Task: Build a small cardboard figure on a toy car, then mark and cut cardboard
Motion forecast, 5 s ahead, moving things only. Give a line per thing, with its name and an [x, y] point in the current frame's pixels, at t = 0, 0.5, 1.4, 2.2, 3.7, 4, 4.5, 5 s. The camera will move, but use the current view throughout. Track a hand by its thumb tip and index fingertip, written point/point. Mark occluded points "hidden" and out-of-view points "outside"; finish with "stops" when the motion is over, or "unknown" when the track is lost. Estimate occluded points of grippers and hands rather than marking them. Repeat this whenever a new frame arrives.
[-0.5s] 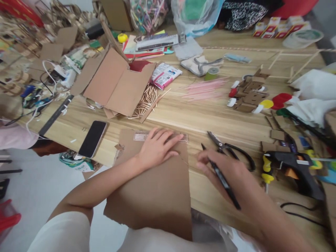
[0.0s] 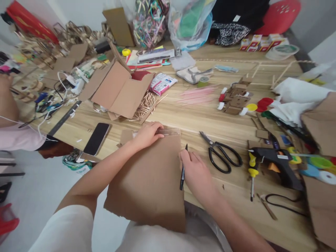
brown cardboard sheet: [149, 176] [149, 176] [150, 179] [165, 158] [156, 175] stops
clear plastic ruler: [157, 132] [153, 133] [153, 129] [160, 106] [160, 134] stops
black marker pen: [184, 168] [190, 181] [205, 213] [225, 200] [246, 211] [203, 161] [188, 152] [189, 154]
left hand: [160, 135]/[162, 131] [159, 136]/[158, 129] [158, 141]/[152, 135] [164, 120]/[155, 113] [168, 141]/[171, 127] [165, 139]/[171, 131] [161, 139]/[169, 135] [160, 138]/[169, 136]

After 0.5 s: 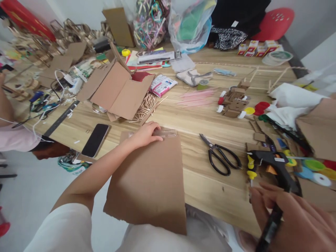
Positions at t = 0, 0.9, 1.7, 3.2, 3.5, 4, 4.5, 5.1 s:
brown cardboard sheet: [149, 178] [150, 181] [166, 160] [156, 178] stops
clear plastic ruler: [153, 134] [154, 131] [161, 108] [160, 136] stops
black marker pen: [190, 183] [205, 216] [225, 203] [246, 214] [204, 163] [188, 155] stops
left hand: [158, 137]/[158, 131] [158, 143]/[152, 137] [165, 122]/[156, 115] [168, 143]/[171, 129] [165, 140]/[171, 133] [161, 141]/[169, 137] stops

